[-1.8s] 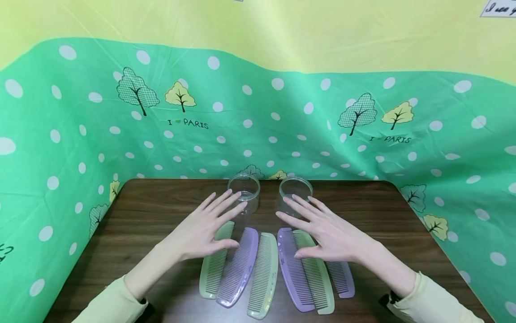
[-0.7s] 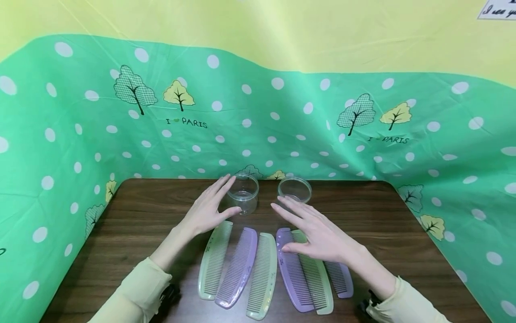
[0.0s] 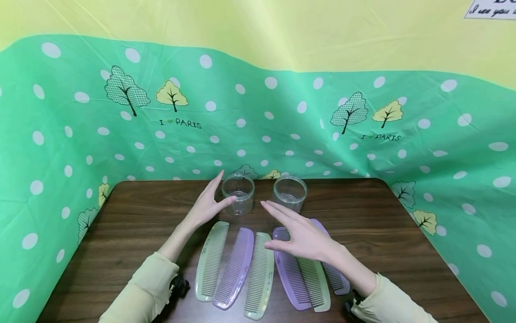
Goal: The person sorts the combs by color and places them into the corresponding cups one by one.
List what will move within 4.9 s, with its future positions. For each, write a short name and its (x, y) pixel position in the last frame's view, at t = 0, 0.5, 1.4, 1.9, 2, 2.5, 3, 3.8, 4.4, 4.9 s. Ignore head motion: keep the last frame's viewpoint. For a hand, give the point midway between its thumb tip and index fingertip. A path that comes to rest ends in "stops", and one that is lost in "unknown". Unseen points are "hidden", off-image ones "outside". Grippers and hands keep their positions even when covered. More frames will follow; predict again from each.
clear plastic cup: (238, 194) (238, 194) (237, 194) (230, 194) (227, 194) (220, 195) (211, 197) (205, 203) stops
purple comb: (235, 268) (235, 268) (235, 268) (235, 268) (235, 268) (235, 268) (235, 268) (236, 267) (236, 266) (239, 258)
right hand: (272, 225) (264, 221) (257, 223) (252, 229) (251, 231) (245, 237) (245, 240) (249, 243) (252, 239) (257, 231)

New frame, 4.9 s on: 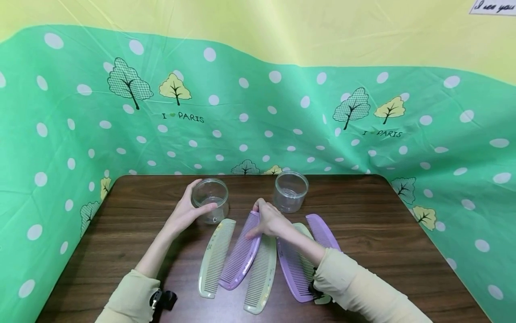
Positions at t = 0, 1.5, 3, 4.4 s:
clear plastic cup: (210, 200) (221, 207) (221, 209) (222, 215)
purple comb: (242, 251) (262, 208) (237, 170) (233, 184)
left hand: (214, 192) (226, 199) (227, 200) (228, 207)
right hand: (258, 226) (275, 178) (246, 142) (238, 156)

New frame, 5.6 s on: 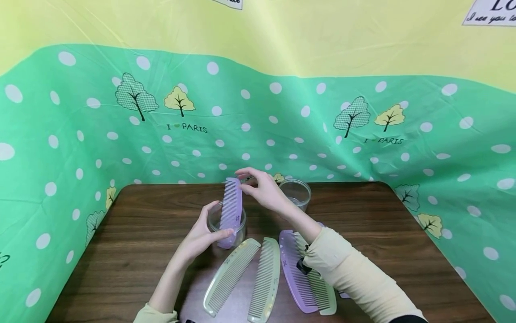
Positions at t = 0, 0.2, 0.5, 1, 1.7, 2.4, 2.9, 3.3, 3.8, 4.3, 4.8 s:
right hand: (245, 180) (250, 180) (259, 182) (271, 194) (289, 222) (295, 244) (293, 253) (294, 255) (296, 254) (297, 250) (300, 242)

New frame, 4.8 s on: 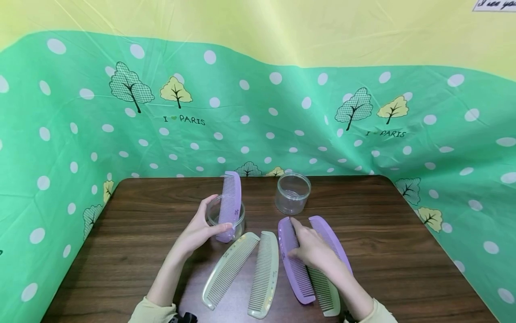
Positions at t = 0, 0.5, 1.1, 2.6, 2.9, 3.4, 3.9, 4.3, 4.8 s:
purple comb: (294, 261) (293, 251) (284, 221) (248, 178) (245, 178) (237, 185) (234, 196) (233, 202) (227, 204)
right hand: (299, 237) (298, 227) (295, 200) (264, 161) (260, 162) (252, 172) (250, 179) (250, 188) (252, 191)

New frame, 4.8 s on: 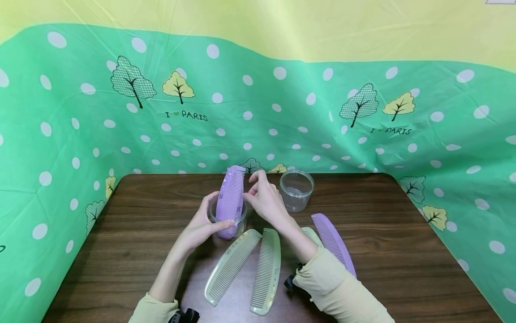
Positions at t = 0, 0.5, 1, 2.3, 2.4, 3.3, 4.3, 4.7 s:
right hand: (254, 188) (271, 189) (305, 198) (342, 217) (341, 218) (338, 231) (338, 236) (338, 235)

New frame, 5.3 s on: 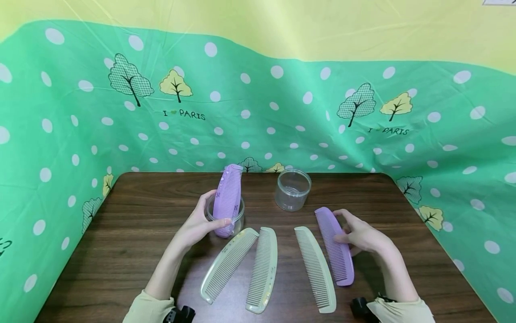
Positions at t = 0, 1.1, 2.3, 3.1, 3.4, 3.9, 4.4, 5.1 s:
purple comb: (337, 246) (341, 222) (317, 195) (291, 178) (276, 174) (256, 169) (241, 175) (233, 189)
right hand: (343, 228) (355, 207) (336, 186) (310, 169) (294, 165) (274, 160) (258, 165) (248, 175)

